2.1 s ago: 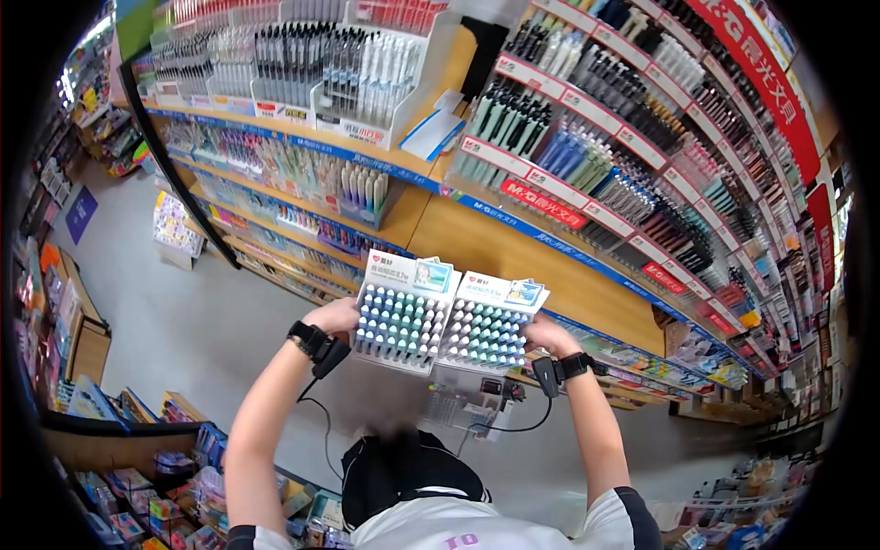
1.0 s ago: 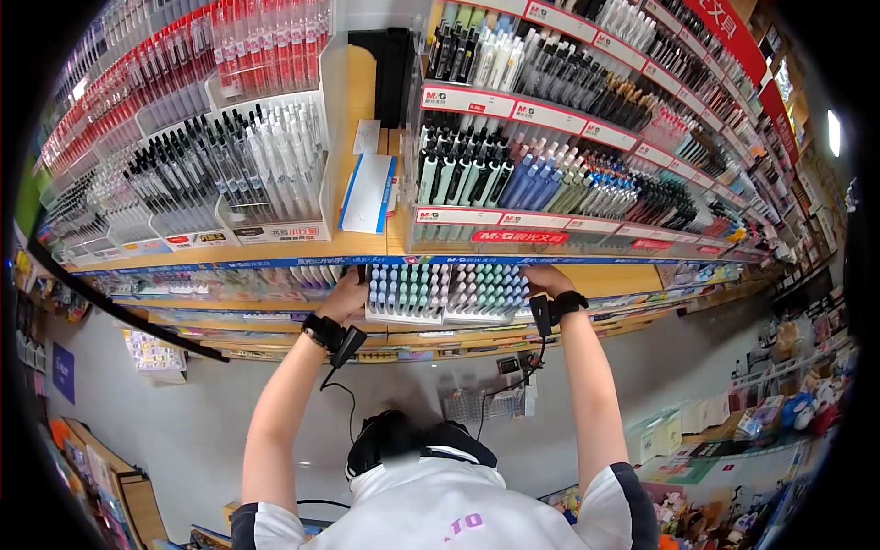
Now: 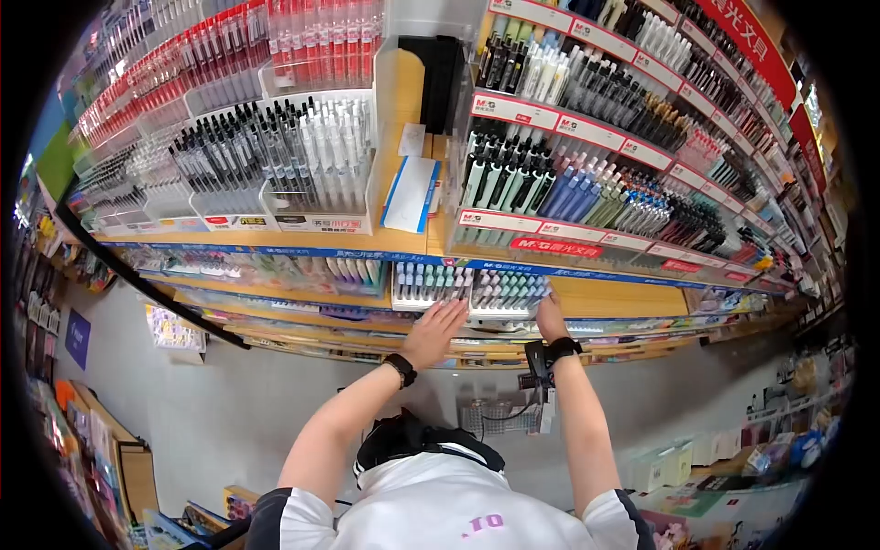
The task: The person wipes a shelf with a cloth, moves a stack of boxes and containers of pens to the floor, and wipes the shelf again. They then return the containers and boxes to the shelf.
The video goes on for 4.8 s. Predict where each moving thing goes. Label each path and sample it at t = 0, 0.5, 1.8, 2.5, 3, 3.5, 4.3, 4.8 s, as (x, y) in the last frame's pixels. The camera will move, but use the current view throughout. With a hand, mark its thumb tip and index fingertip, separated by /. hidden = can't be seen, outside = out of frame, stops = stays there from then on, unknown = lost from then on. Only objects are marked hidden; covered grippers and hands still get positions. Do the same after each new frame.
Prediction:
left hand: (451, 335)/(465, 310) (439, 331)/(456, 307) (443, 351)/(472, 329) (389, 450)/(392, 444) (465, 539)/(464, 536) (475, 494)/(474, 491) (466, 475)/(465, 473) (449, 459)/(448, 457)
right hand: (542, 289)/(538, 276) (533, 283)/(525, 277) (549, 379)/(566, 361) (575, 444)/(570, 441) (589, 450)/(583, 451) (539, 464)/(535, 467) (490, 409)/(489, 403) (484, 410)/(487, 411)

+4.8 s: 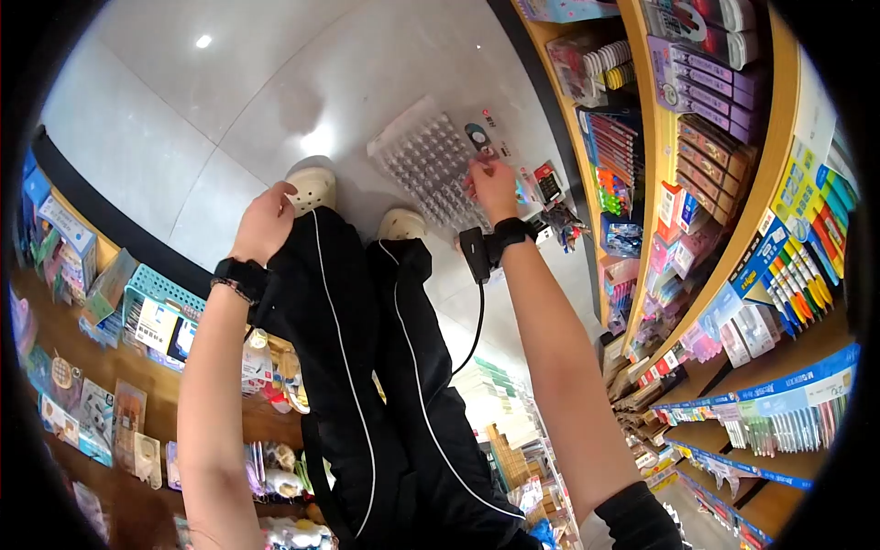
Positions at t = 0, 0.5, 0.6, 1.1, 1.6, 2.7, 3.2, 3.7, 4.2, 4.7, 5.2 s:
clear container of silver-white pens (0.7): (417, 148) (399, 150) (391, 151) (379, 180) outside hidden hidden hidden hidden hidden hidden
left hand: (285, 204)/(292, 193) (306, 238)/(308, 225) (304, 235)/(307, 225) (293, 227)/(299, 215) outside unknown
right hand: (471, 162)/(472, 168) (452, 153)/(455, 158) (441, 151)/(446, 143) (430, 173)/(421, 164) (556, 509)/(581, 444) unknown

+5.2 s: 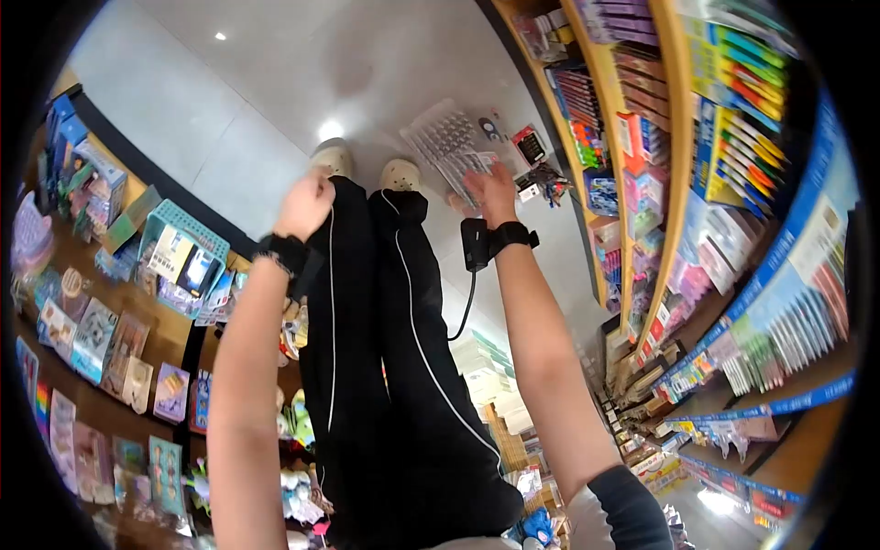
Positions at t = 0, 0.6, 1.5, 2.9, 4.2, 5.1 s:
clear container of silver-white pens (0.5): (441, 136) (436, 142) (417, 147) (752, 487) hidden hidden
left hand: (327, 186)/(329, 174) (350, 162)/(351, 157) (315, 172)/(317, 162) unknown
right hand: (479, 174)/(498, 162) (484, 136)/(500, 134) (452, 132)/(450, 121) (764, 512)/(766, 485) unknown

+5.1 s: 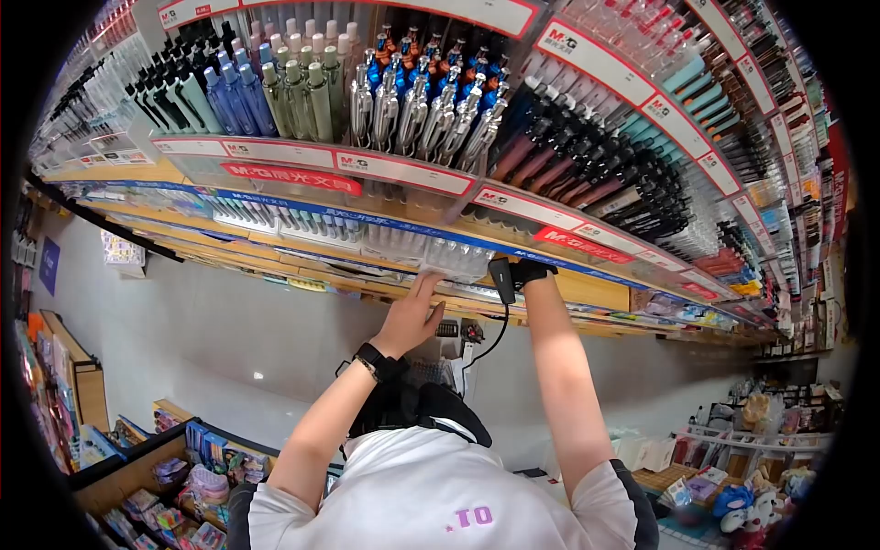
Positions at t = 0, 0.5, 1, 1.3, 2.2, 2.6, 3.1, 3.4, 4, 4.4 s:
clear display box of blue-grey pens: (426, 369) (426, 369) (426, 369) (426, 369) (426, 369) (426, 369) (428, 371) (431, 373) (440, 437) (503, 428)
left hand: (439, 307)/(441, 277) (420, 326)/(424, 303) outside outside (404, 463)/(403, 455) (402, 411)/(401, 407) (408, 372)/(406, 368) (411, 367)/(411, 359) (417, 438)/(418, 429) (479, 441)/(474, 427)
right hand: (511, 211)/(501, 218) (524, 218)/(511, 220) (664, 544)/(658, 536) outside (477, 448)/(474, 446) (458, 400)/(456, 397) (443, 370)/(443, 368) (444, 368)/(446, 371) (464, 422)/(467, 423) (544, 414)/(543, 416)

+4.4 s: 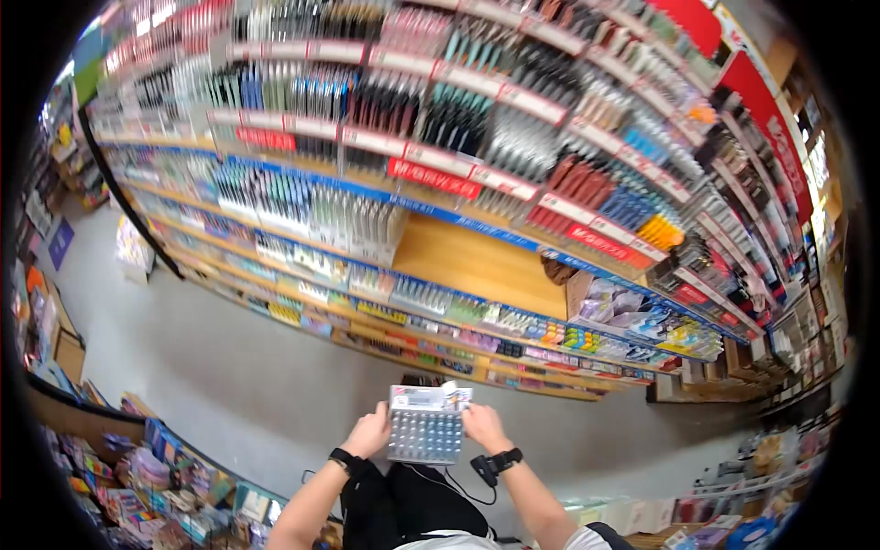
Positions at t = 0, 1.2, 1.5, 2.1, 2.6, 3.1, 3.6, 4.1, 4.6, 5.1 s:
clear display box of blue-grey pens: (425, 428) (468, 263) (436, 260) (437, 252) (442, 251) (442, 251) (442, 251) (436, 246) stops
left hand: (388, 422)/(385, 407) (426, 241)/(431, 228) (403, 251)/(421, 231) (175, 211)/(188, 191) unknown
right hand: (465, 410)/(468, 416) (508, 244)/(507, 258) (488, 236)/(485, 248) (485, 241)/(482, 250) outside/(452, 542) outside (475, 288)/(483, 272) (464, 268)/(471, 256) (457, 280)/(458, 278) (515, 494)/(508, 493)

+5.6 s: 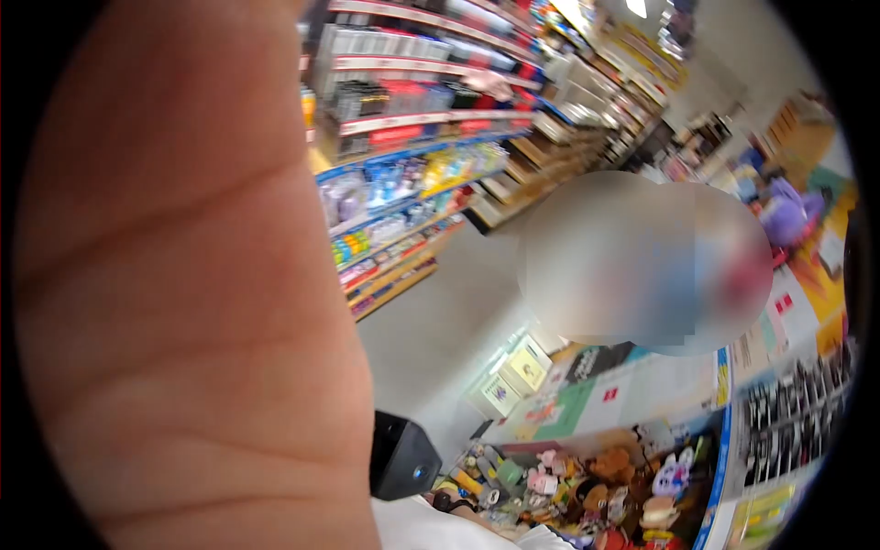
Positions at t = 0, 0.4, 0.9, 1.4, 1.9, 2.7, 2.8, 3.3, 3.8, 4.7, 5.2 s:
right hand: (430, 484)/(422, 488) (421, 409)/(417, 410) (358, 428)/(356, 430) (365, 429)/(363, 430) (375, 430)/(372, 434) (357, 444)/(354, 449) (354, 446)/(349, 449) (360, 440)/(359, 442) (328, 422)/(341, 418) (320, 425)/(327, 416) (315, 431)/(321, 418)

